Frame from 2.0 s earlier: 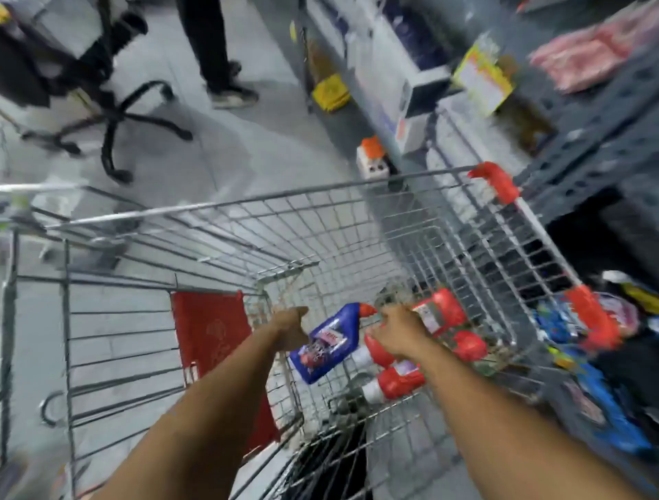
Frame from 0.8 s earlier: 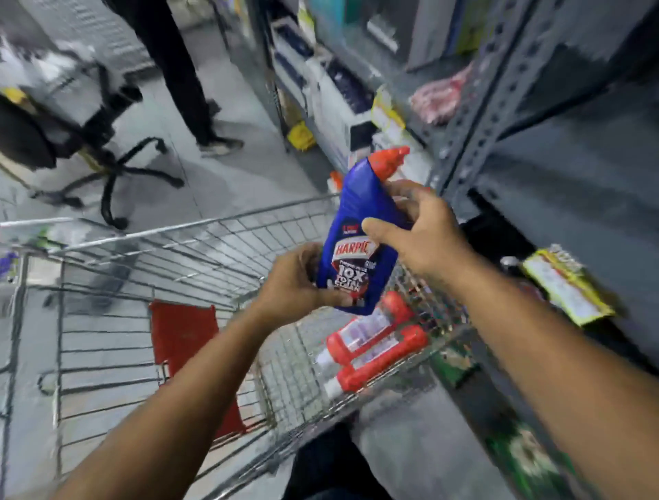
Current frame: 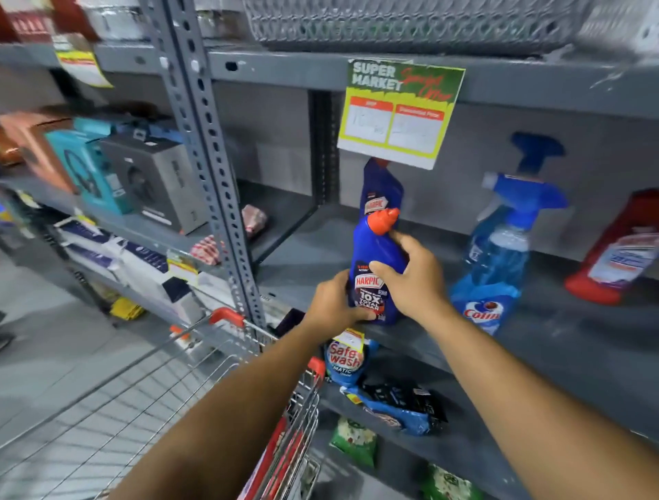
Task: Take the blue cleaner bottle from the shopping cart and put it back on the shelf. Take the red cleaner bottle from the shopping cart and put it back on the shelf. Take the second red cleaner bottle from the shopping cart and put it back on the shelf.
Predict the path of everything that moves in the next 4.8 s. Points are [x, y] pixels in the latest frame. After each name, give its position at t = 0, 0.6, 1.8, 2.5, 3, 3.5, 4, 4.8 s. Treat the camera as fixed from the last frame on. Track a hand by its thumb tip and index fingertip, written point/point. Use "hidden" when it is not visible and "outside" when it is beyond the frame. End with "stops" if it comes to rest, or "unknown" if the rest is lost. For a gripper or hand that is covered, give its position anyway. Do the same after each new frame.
blue Harpic bottle with orange cap: [376, 268] [393, 268] stops
red Harpic bottle with white cap: [244, 466] [244, 466] [238, 471] [173, 389] [326, 341] outside outside hidden
left hand: [376, 318]/[361, 279] [226, 367]/[208, 352] [231, 476]/[230, 485] [155, 426]/[166, 394] [307, 361]/[312, 335] outside outside [204, 433]/[197, 434]
right hand: [371, 262]/[383, 230] [333, 360]/[336, 342] [262, 444]/[249, 448] [178, 434]/[180, 407] [316, 403]/[323, 351] outside outside [405, 421]/[400, 416]

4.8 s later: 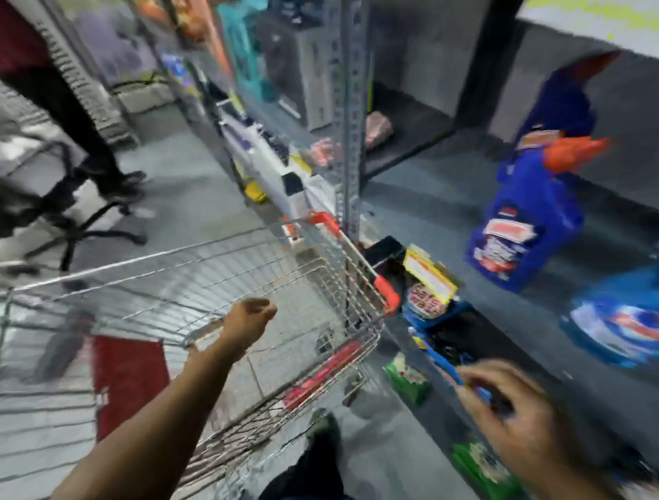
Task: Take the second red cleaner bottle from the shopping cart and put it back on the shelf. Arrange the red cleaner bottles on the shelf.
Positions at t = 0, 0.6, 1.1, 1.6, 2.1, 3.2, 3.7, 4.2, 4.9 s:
red Harpic bottle with white cap: [321, 376] [318, 373] [303, 367] [265, 281] [476, 301] outside stops
left hand: [276, 309]/[272, 307] [278, 405]/[280, 390] [277, 386]/[277, 369] [248, 247]/[247, 249] [498, 248]/[524, 208] outside outside unknown
right hand: [455, 383]/[453, 376] [329, 337]/[338, 340] [334, 349]/[331, 350] [282, 329]/[281, 314] [443, 385]/[443, 336] unknown

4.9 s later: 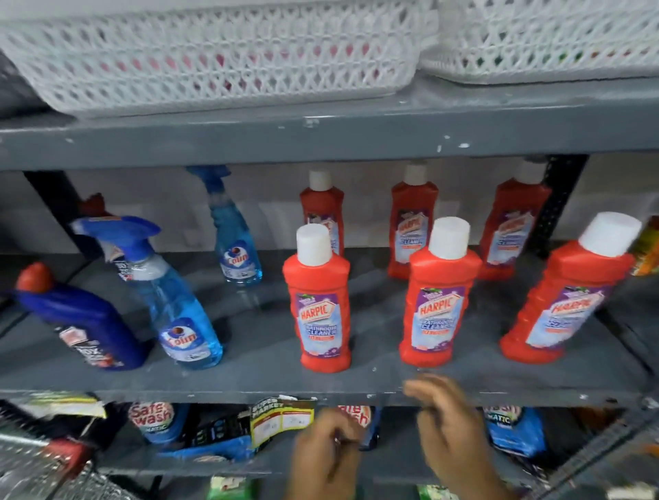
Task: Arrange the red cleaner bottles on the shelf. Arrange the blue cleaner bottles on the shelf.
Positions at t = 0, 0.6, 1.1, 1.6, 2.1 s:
blue Harpic bottle with orange cap: [80, 324] [80, 324] [80, 324] [80, 324] [59, 318]
red Harpic bottle with white cap: [318, 303] [333, 296] [339, 316] stops
left hand: [363, 439]/[359, 428] [301, 380]/[306, 329] [166, 375]/[167, 323] [127, 390]/[132, 343] [32, 381]/[42, 323]
right hand: [425, 407]/[402, 370] [345, 382]/[354, 323] [222, 379]/[225, 325] [210, 374]/[223, 328] [97, 384]/[108, 321]

